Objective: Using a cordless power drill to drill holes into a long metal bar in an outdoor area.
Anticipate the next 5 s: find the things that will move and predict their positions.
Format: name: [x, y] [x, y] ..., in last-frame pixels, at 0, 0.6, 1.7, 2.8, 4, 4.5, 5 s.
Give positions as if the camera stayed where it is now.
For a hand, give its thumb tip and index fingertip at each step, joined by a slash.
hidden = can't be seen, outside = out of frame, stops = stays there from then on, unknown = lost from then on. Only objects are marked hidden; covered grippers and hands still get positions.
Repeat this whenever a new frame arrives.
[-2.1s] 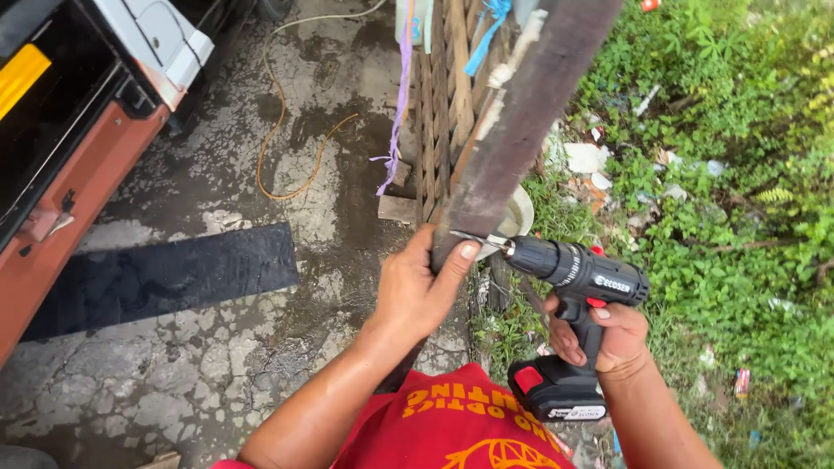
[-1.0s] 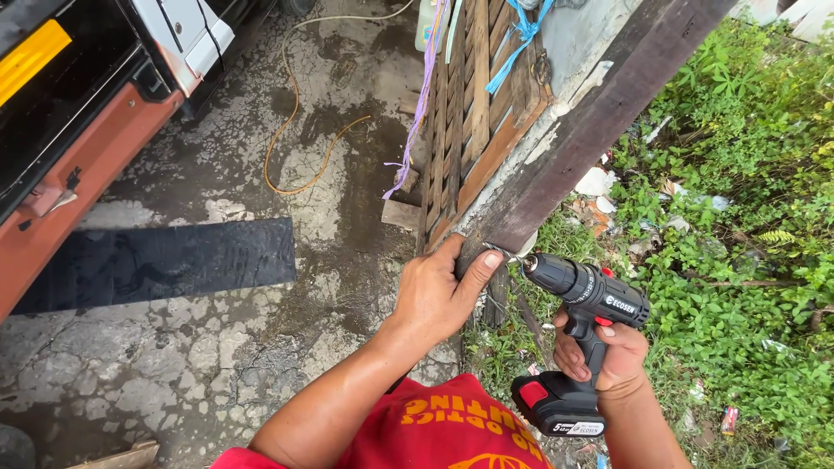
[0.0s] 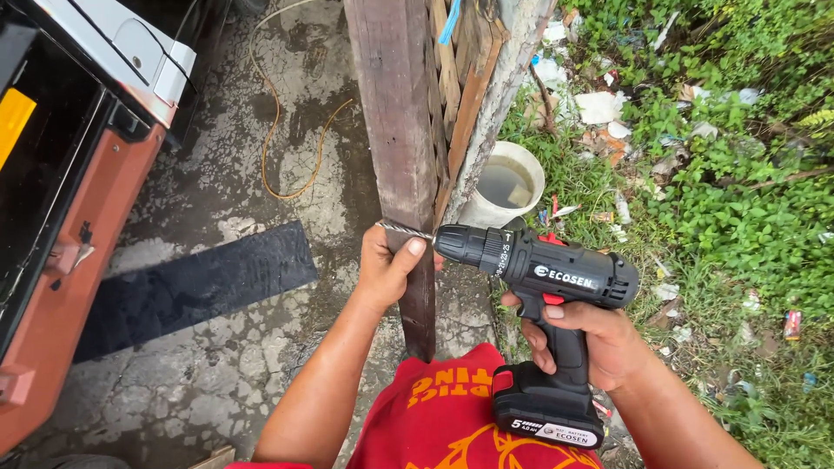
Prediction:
long dark brown bar: [404, 169] [404, 174] [380, 177] [388, 187] [394, 191] stops
black and red cordless drill: [550, 287] [555, 295] [581, 333] [589, 334] [590, 336] [593, 333] [594, 331]
left hand: [421, 240]/[432, 248] [418, 243]/[431, 250] [394, 255]/[411, 259] [402, 262]/[414, 259] [409, 265]/[416, 266] [412, 269]/[418, 271] [412, 271]/[417, 273]
right hand: [553, 311]/[515, 292] [562, 323]/[516, 306] [567, 372]/[541, 329] [581, 374]/[574, 346] [580, 374]/[569, 345] stops

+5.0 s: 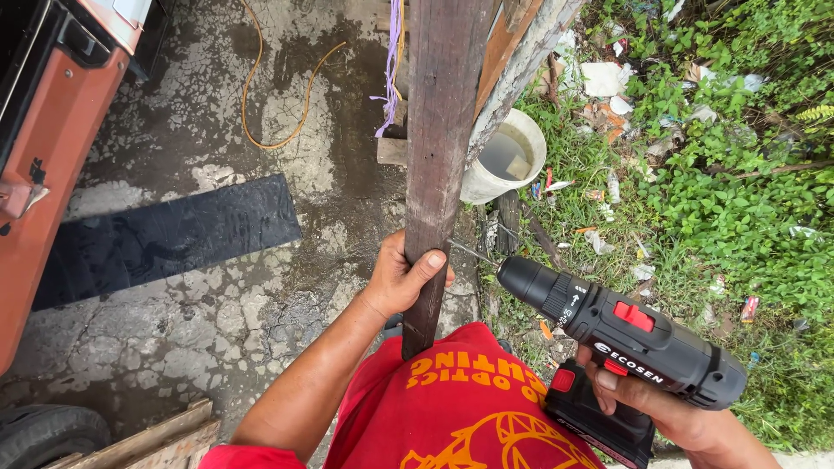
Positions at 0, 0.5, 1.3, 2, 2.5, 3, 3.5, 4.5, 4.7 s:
long dark brown bar: [435, 169] [435, 171] [388, 162] [490, 137] [428, 156] [422, 157] [413, 154] [405, 156] [396, 156]
black and red cordless drill: [620, 344] [615, 340] [694, 354] [691, 355] [616, 326] [577, 319] [566, 318] stops
left hand: [439, 255]/[440, 257] [440, 255]/[439, 257] [390, 227]/[411, 224] [417, 274]/[456, 265] [432, 213]/[410, 156] [437, 206]/[424, 175] [435, 203]/[397, 169] [422, 222]/[418, 192] [432, 235]/[420, 214]
right hand: [600, 379]/[592, 348] [597, 376]/[590, 349] [663, 398]/[637, 331] [650, 387]/[634, 309] [587, 350]/[577, 297] [549, 350]/[554, 332] [545, 352]/[546, 327] [547, 345]/[550, 322] [547, 343]/[548, 321]

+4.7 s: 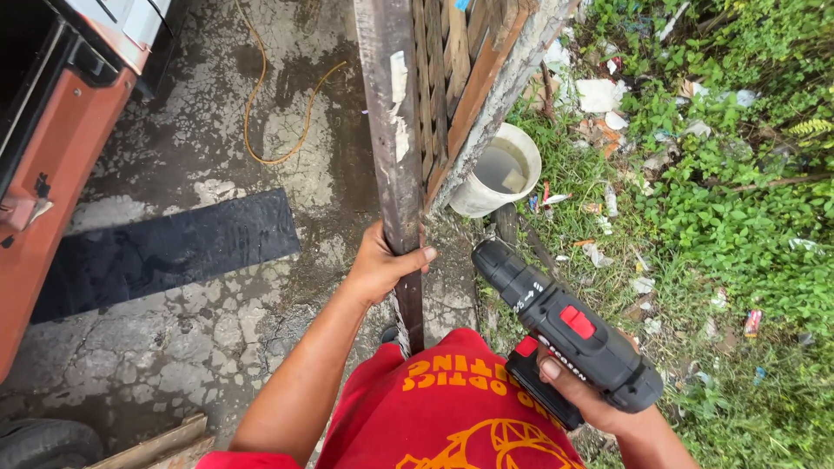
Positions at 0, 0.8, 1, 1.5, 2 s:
long dark brown bar: [399, 176] [397, 182] [387, 182] [383, 189] [426, 234]
black and red cordless drill: [566, 334] [575, 318] [563, 315] [569, 348] [674, 329]
left hand: [432, 253]/[422, 233] [426, 265]/[415, 240] [419, 257]/[405, 235] [410, 285]/[409, 250] [420, 304]/[406, 256]
right hand: [545, 363]/[546, 341] [543, 340]/[545, 306] [534, 339]/[538, 316] [538, 348]/[543, 336] [646, 361]/[613, 303]

